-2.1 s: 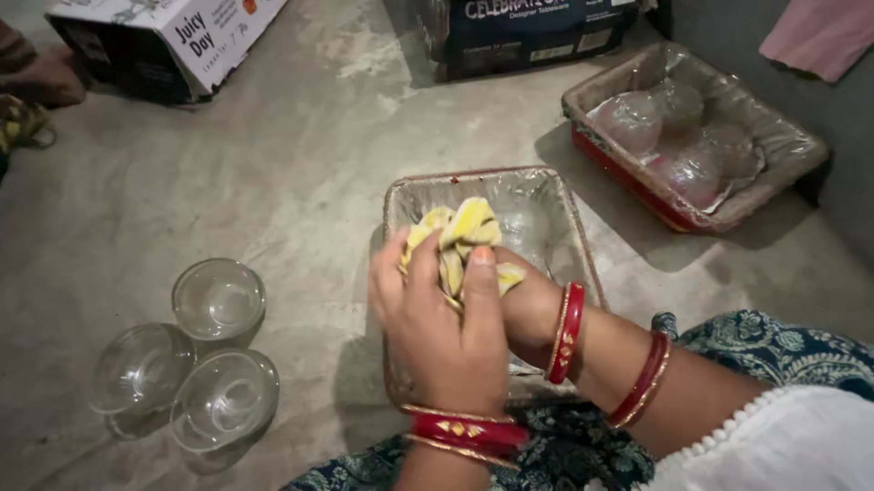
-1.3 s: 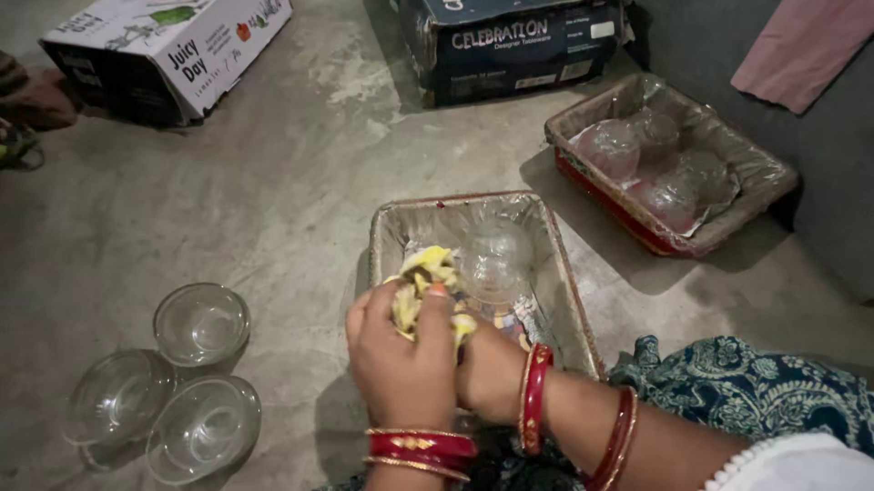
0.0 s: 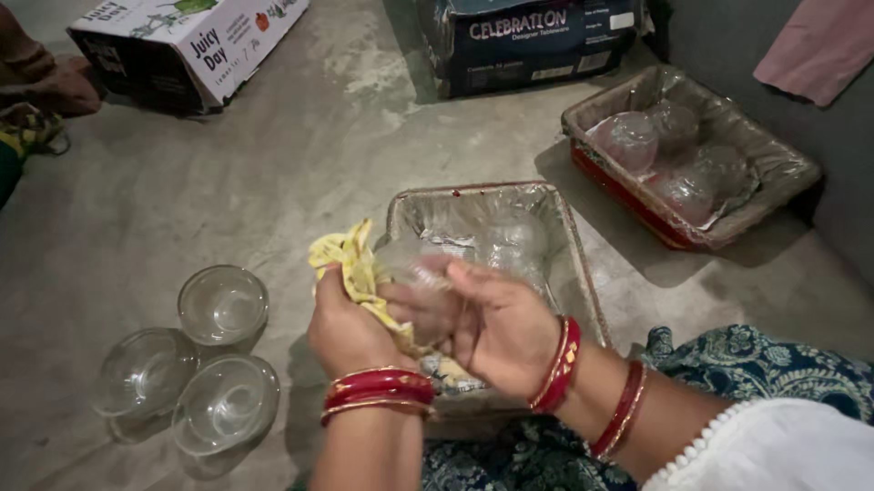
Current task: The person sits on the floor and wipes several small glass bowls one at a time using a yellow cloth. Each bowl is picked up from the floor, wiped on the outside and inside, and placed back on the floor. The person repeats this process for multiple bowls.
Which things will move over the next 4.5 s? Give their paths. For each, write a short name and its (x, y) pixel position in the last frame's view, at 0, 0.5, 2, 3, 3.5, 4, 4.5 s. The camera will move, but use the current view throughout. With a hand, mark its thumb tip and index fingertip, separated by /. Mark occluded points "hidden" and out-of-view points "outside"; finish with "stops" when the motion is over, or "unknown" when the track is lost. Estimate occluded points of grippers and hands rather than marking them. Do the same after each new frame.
yellow cloth: (355, 273) (484, 273) (416, 284) (481, 286) (426, 288) (496, 316) (451, 360)
small clear glass bowl: (412, 284) (481, 287) (443, 314) (473, 291) (442, 293) (461, 285) (454, 293)
left hand: (331, 263)/(361, 251) (466, 288)/(439, 246) (431, 279)/(406, 266) (469, 275)/(458, 262) (410, 272)/(432, 280) (483, 305)/(477, 299) (423, 312)/(403, 296)
right hand: (460, 263)/(423, 264) (486, 219)/(446, 245) (441, 285)/(427, 279) (477, 238)/(436, 268) (426, 297)/(437, 253) (477, 245)/(456, 256) (496, 233)/(446, 247)

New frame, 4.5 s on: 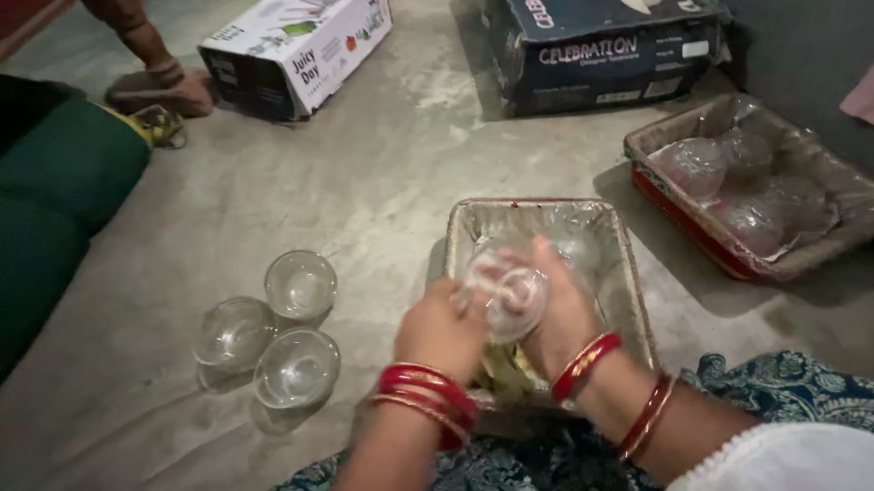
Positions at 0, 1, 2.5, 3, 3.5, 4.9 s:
yellow cloth: (505, 371) (505, 371) (515, 261) (504, 246) (514, 261) (509, 257)
small clear glass bowl: (503, 292) (302, 361) stops
small ribbed glass bowl: (574, 251) (574, 251) (563, 231) (548, 215) (543, 285) (536, 275)
left hand: (474, 305)/(457, 292) (255, 359)/(253, 345) (507, 273)/(497, 241) (493, 266)/(475, 234) (565, 312)/(544, 261) (552, 319)/(528, 263)
right hand: (545, 240)/(499, 251) (327, 355)/(336, 327) (540, 241)/(570, 220) (535, 240)/(562, 182) (547, 251)/(525, 254) (544, 234)/(516, 246)

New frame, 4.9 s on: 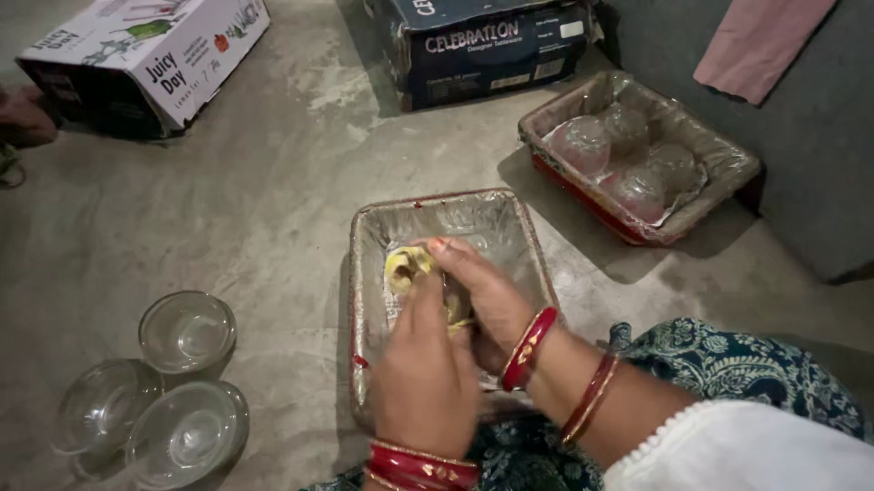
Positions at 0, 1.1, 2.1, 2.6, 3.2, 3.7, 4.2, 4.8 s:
yellow cloth: (410, 273) (446, 348) (448, 338) (463, 369) (391, 321) (368, 292) (399, 367) (381, 396)
small ribbed glass bowl: (440, 289) (443, 313) (449, 306) (426, 318) (420, 296) (402, 309) (387, 320) (351, 326)
left hand: (462, 335)/(431, 276) (450, 327)/(426, 311) (447, 301)/(419, 281) (396, 301)/(418, 313) (402, 282)/(383, 256) (402, 278)/(392, 265) (355, 268)/(357, 280) (321, 282)/(344, 289)
right hand: (441, 244)/(415, 260) (440, 264)/(405, 280) (445, 264)/(414, 283) (422, 289)/(394, 286) (440, 242)/(407, 272) (396, 317)/(368, 321) (407, 360)/(365, 331) (402, 383)/(358, 356)

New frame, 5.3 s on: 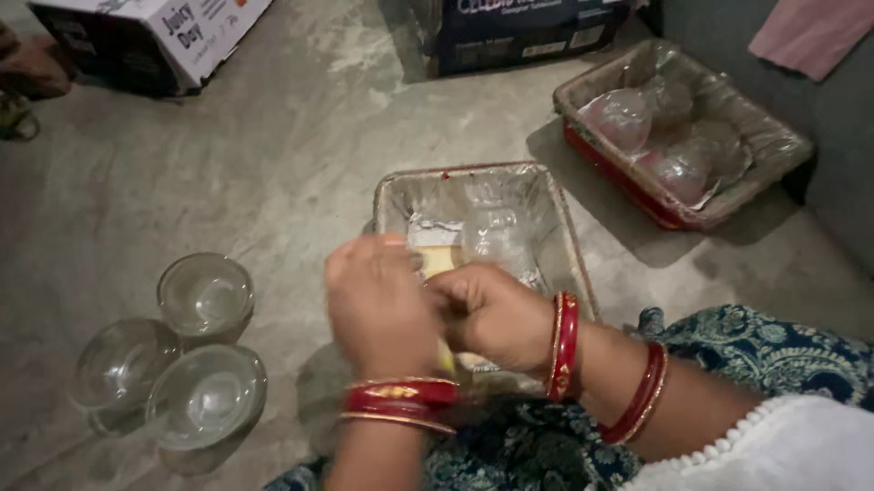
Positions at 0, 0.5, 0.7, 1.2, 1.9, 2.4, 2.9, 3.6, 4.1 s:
yellow cloth: (442, 352) (441, 350) (440, 349) (440, 280) (401, 301) (432, 343) (430, 361) (455, 266) (491, 255)
small ribbed glass bowl: (421, 293) (427, 288) (421, 291) (444, 262) (430, 274) (414, 266) (417, 275) (472, 280) (491, 258)
left hand: (386, 244)/(392, 238) (415, 249)/(406, 248) (389, 242)/(397, 242) (411, 251)/(391, 213) (359, 253)/(348, 228) (347, 251)/(361, 240) (389, 233)/(405, 246) (454, 273)/(423, 240) (486, 274)/(487, 246)
right hand: (436, 341)/(401, 323) (429, 330)/(410, 317) (435, 332)/(406, 315) (450, 265)/(417, 256) (442, 276)/(416, 265) (432, 278)/(408, 265) (424, 294)/(398, 305) (476, 226)/(433, 239) (495, 201)/(448, 227)

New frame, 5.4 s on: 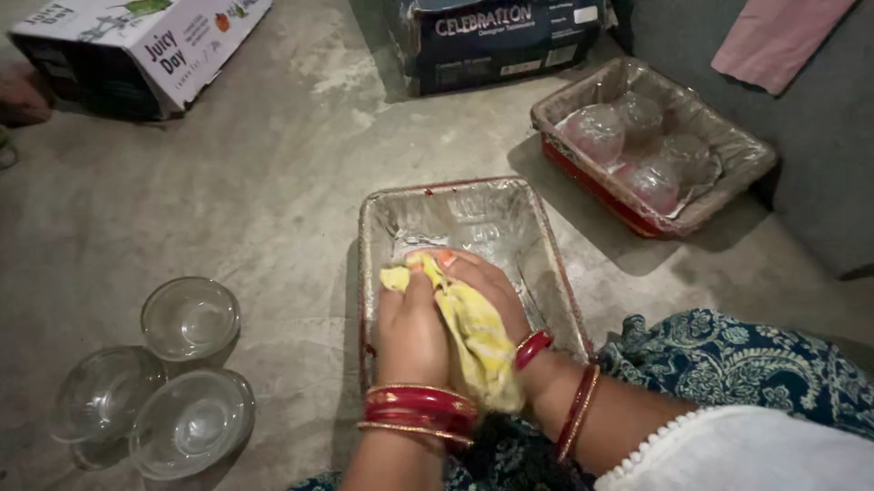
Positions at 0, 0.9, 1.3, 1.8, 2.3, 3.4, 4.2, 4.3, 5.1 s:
yellow cloth: (467, 327) (442, 307) (442, 307) (442, 307) (442, 307) (454, 320) (465, 325) (382, 293) (452, 293)
small ribbed glass bowl: (440, 289) (361, 275) (267, 329) (256, 345) (257, 345) (289, 336) stops
small ribbed glass bowl: (479, 240) (479, 240) (479, 240) (479, 240) (479, 240) (478, 234) (464, 298) (443, 299) (456, 292)
left hand: (426, 261)/(441, 268) (370, 307)/(363, 289) (313, 354)/(308, 333) (298, 360)/(304, 360) (308, 351)/(295, 339) (430, 325)/(423, 303) (457, 334)/(484, 299) (441, 330)/(461, 299) (460, 302)/(434, 271)
right hand: (445, 261)/(414, 262) (390, 234)/(356, 231) (344, 375)/(317, 344) (353, 386)/(330, 364) (370, 369)/(336, 341) (456, 255)/(477, 213) (450, 244)/(426, 268) (437, 248)/(417, 276) (456, 236)/(413, 251)

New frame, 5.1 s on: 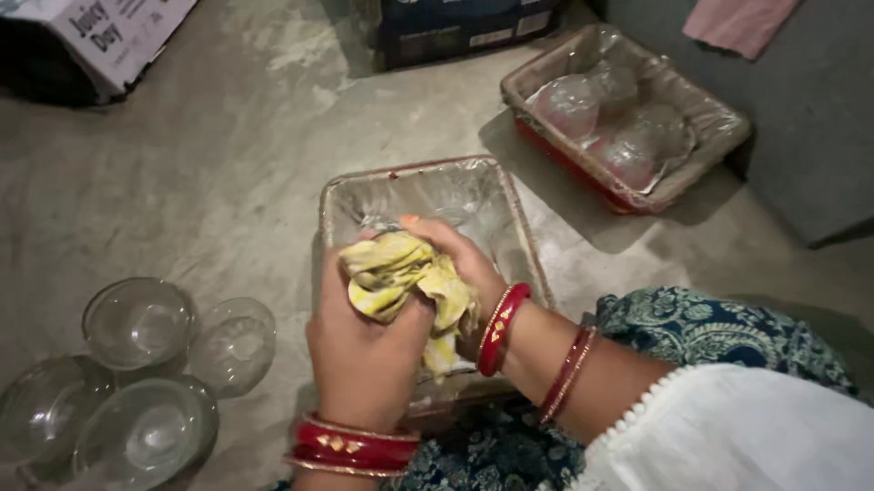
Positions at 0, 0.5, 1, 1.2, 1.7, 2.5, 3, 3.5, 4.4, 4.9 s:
yellow cloth: (407, 284) (396, 289) (388, 287) (359, 269) (425, 303) (348, 258) (343, 265) (309, 318) (308, 320) (313, 309)
small ribbed glass bowl: (417, 280) (399, 282) (390, 283) (382, 274) (390, 271) (369, 282) (361, 285) (320, 294) (320, 296) (334, 273)
left hand: (416, 293)/(388, 259) (412, 307)/(383, 262) (387, 297)/(367, 265) (394, 284)/(387, 255) (441, 335)/(414, 285) (351, 258)/(343, 243) (360, 260)/(336, 243) (275, 249)/(313, 250) (275, 259)/(307, 257) (262, 291)/(297, 268)
right hand: (417, 219)/(369, 236) (400, 237)/(371, 262) (392, 244)/(362, 250) (394, 248)/(358, 230) (395, 217)/(360, 260) (358, 301)/(348, 315) (375, 325)/(337, 298) (367, 354)/(327, 325) (358, 357)/(320, 317) (361, 283)/(331, 254)

